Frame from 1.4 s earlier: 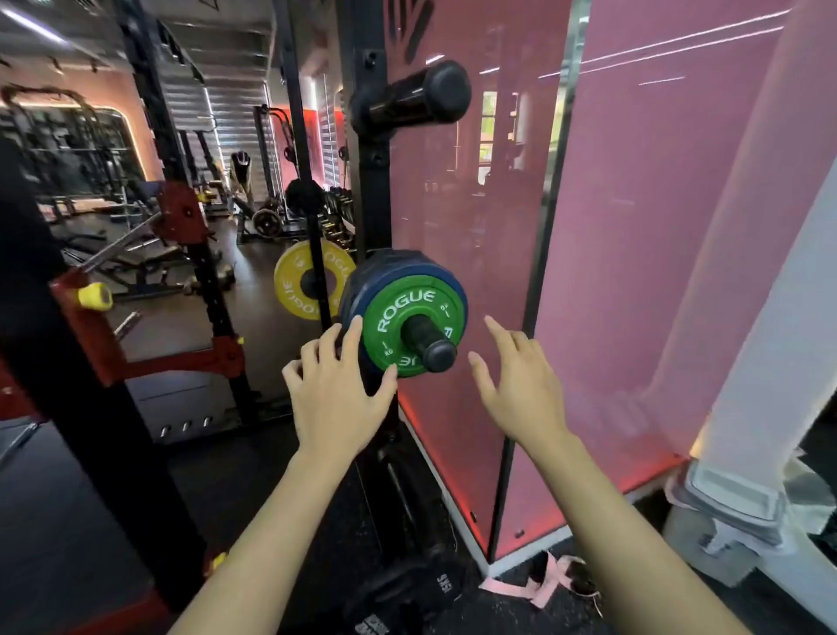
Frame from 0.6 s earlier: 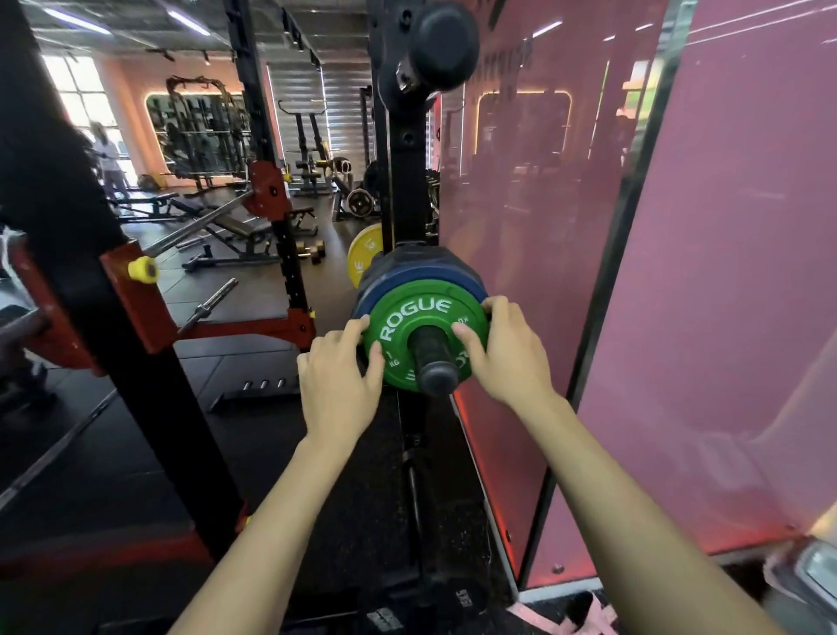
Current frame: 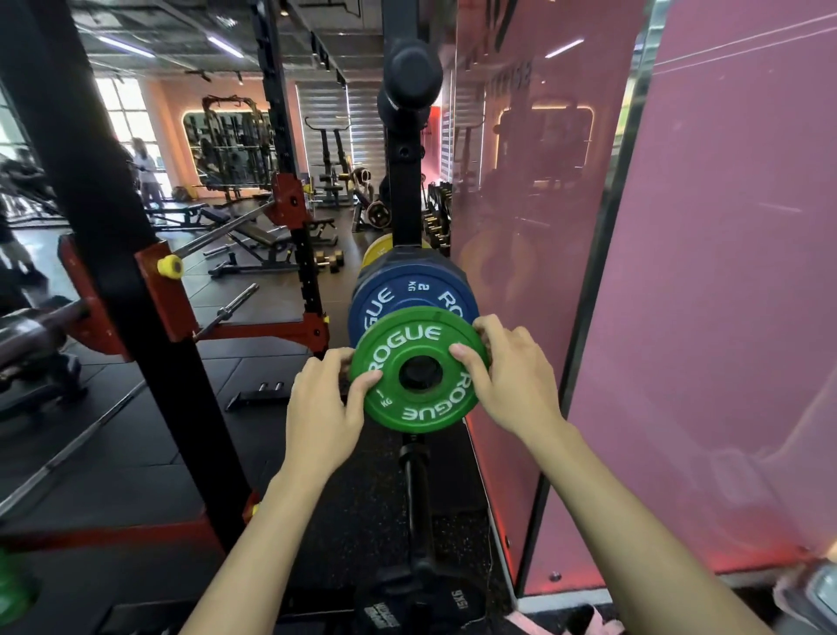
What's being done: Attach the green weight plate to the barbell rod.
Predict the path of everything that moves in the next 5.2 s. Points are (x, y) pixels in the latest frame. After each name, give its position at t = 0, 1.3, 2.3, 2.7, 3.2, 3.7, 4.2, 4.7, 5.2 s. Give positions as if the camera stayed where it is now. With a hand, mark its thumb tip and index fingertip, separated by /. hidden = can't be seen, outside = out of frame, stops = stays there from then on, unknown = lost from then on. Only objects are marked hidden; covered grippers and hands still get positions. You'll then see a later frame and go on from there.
small green Rogue weight plate: (420, 371) outside outside outside outside outside (27, 336) stops
right hand: (457, 342)/(474, 331) outside outside outside outside outside/(26, 328) (28, 318)/(66, 308) (9, 350)/(54, 322) outside

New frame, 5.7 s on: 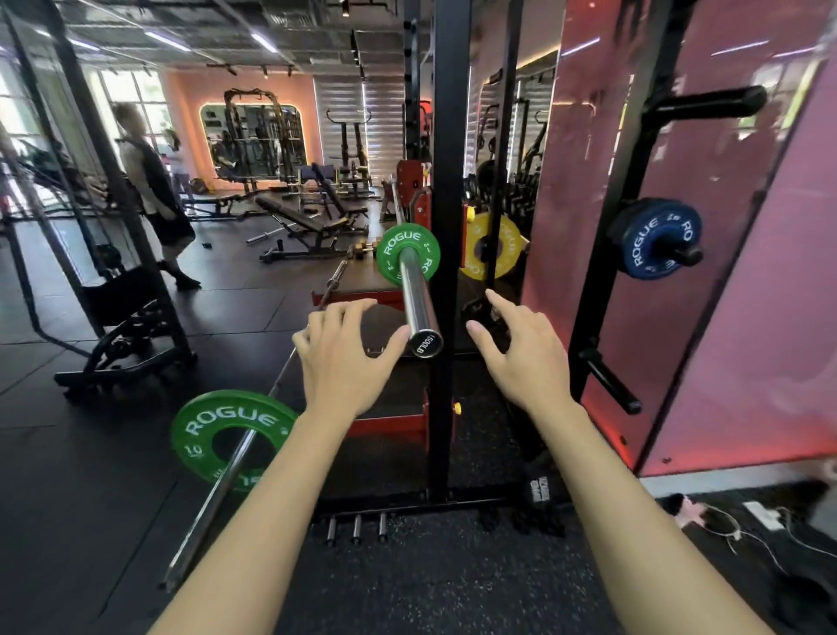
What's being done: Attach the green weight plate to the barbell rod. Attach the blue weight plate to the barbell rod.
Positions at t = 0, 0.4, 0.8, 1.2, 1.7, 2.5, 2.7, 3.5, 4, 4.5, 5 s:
blue Rogue weight plate: (659, 240) (659, 240) (659, 240) (659, 240) (659, 240) (658, 241) (655, 243) (689, 253) (715, 268) (720, 309) (626, 346)
left hand: (404, 325)/(375, 304) (531, 336)/(493, 307) (809, 359)/(742, 323) (787, 334)/(727, 305) (694, 259)/(656, 246) (643, 241)/(619, 225) (643, 244)/(618, 228) (670, 250)/(655, 235) (687, 259)/(670, 242) (689, 299)/(667, 277) (589, 342)/(565, 316)
right hand: (477, 323)/(494, 288) (596, 345)/(618, 310) outside outside (772, 256)/(790, 243) (692, 227)/(696, 216) (688, 229)/(695, 219) (728, 243)/(735, 240) (765, 260)/(776, 256) (782, 301)/(792, 294) (677, 329)/(683, 314)

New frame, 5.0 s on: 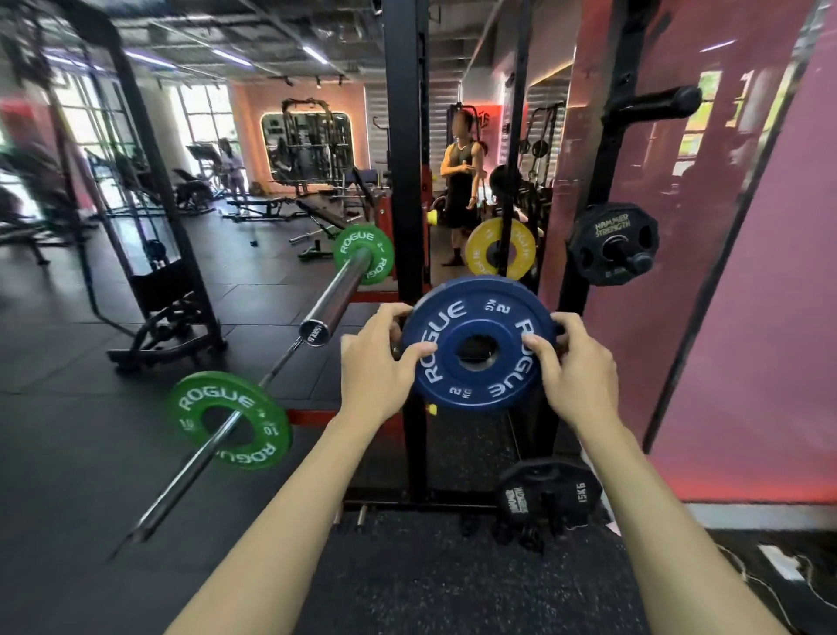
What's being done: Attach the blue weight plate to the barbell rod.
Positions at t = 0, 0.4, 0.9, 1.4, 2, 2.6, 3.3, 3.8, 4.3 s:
blue Rogue weight plate: (477, 346) (341, 340) (311, 329) (329, 326) (341, 309) (360, 275) (370, 260) stops
left hand: (426, 338)/(406, 311) (289, 335)/(263, 311) (268, 323)/(246, 302) (282, 319)/(267, 300) (297, 300)/(285, 283) (327, 267)/(316, 254) (342, 254)/(323, 240) (325, 250)/(302, 241) (286, 279)/(281, 257)
right hand: (523, 331)/(542, 317) (374, 320)/(396, 307) (334, 310)/(359, 302) (348, 309)/(372, 302) (359, 295)/(381, 289) (377, 261)/(394, 257) (387, 248)/(407, 245) (381, 247)/(406, 240) (348, 271)/(375, 252)

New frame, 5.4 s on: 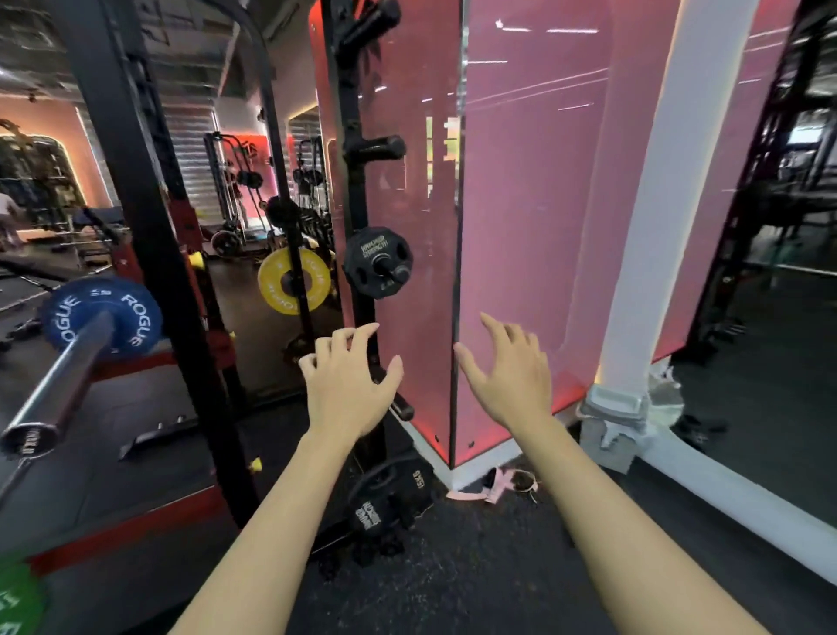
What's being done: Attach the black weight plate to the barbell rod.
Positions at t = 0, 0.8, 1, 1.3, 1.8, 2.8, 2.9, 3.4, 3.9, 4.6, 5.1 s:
black Hammer Strength 2.5 kg plate: (379, 263) (379, 263) (379, 263) (379, 263) (377, 262) (443, 278) (450, 288) (406, 363) (148, 458) (32, 449) (41, 423)
left hand: (398, 355)/(376, 326) (384, 279)/(369, 265) (368, 276)/(353, 263) (359, 271)/(338, 259) (357, 272)/(339, 257) (410, 279)/(398, 270) (415, 286)/(403, 274) (352, 372)/(332, 363) (36, 495)/(12, 480) outside outside
right hand: (466, 342)/(488, 314) (446, 260)/(459, 245) (433, 251)/(443, 237) (411, 246)/(418, 228) (402, 252)/(403, 237) (480, 261)/(482, 255) (487, 269)/(488, 261) (440, 335)/(436, 319) (212, 404)/(217, 381) (97, 409)/(111, 382) (104, 392)/(115, 367)

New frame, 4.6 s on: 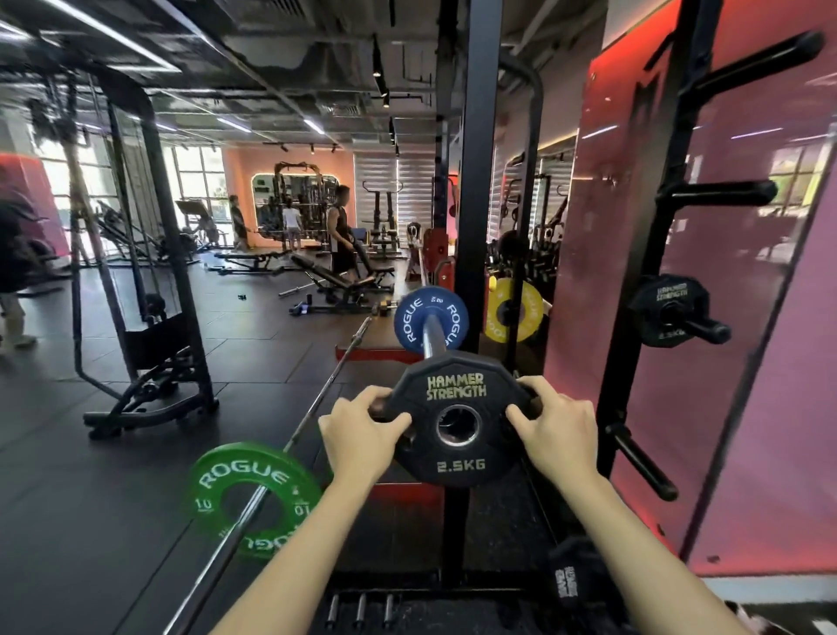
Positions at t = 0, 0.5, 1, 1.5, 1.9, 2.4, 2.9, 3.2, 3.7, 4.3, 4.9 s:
black Hammer Strength 2.5 kg plate: (458, 422) (443, 402) (443, 398) (444, 393) (435, 355) (433, 330) stops
left hand: (404, 408)/(394, 395) (396, 393)/(389, 379) (407, 392)/(377, 367) (416, 386)/(385, 357) (418, 350)/(387, 329) (418, 321)/(391, 304) (417, 321)/(391, 305) (415, 340)/(392, 325) (413, 368)/(399, 353) (408, 448)/(390, 420) (573, 443)/(538, 406)
right hand: (508, 405)/(516, 385) (489, 389)/(497, 370) (478, 389)/(505, 360) (466, 382)/(500, 353) (456, 347)/(478, 325) (447, 319)/(472, 302) (451, 318)/(475, 306) (463, 333)/(482, 319) (482, 361)/(498, 343) (491, 438)/(515, 404) (663, 451)/(676, 411)

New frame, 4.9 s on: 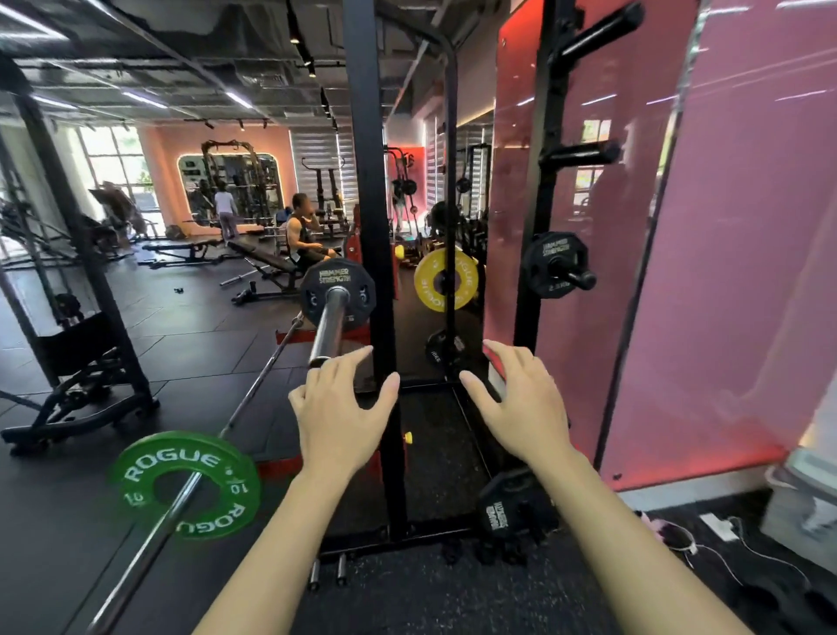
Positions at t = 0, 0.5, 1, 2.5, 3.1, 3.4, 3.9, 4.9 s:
black Hammer Strength 2.5 kg plate: (556, 264) (556, 264) (556, 264) (558, 268) (620, 304) (641, 338) (536, 393) (318, 370)
left hand: (392, 374)/(372, 349) (614, 367)/(587, 340) (567, 295)/(546, 280) (536, 269)/(525, 268) (585, 297)/(576, 297) (602, 323)/(589, 320) (485, 380)/(468, 368) (264, 360)/(264, 346)
right hand: (467, 372)/(487, 339) (689, 372)/(711, 350) (624, 299)/(639, 287) (587, 257)/(588, 254) (666, 290)/(667, 296) (698, 322)/(696, 325) (576, 369)/(577, 356) (360, 349)/(372, 342)

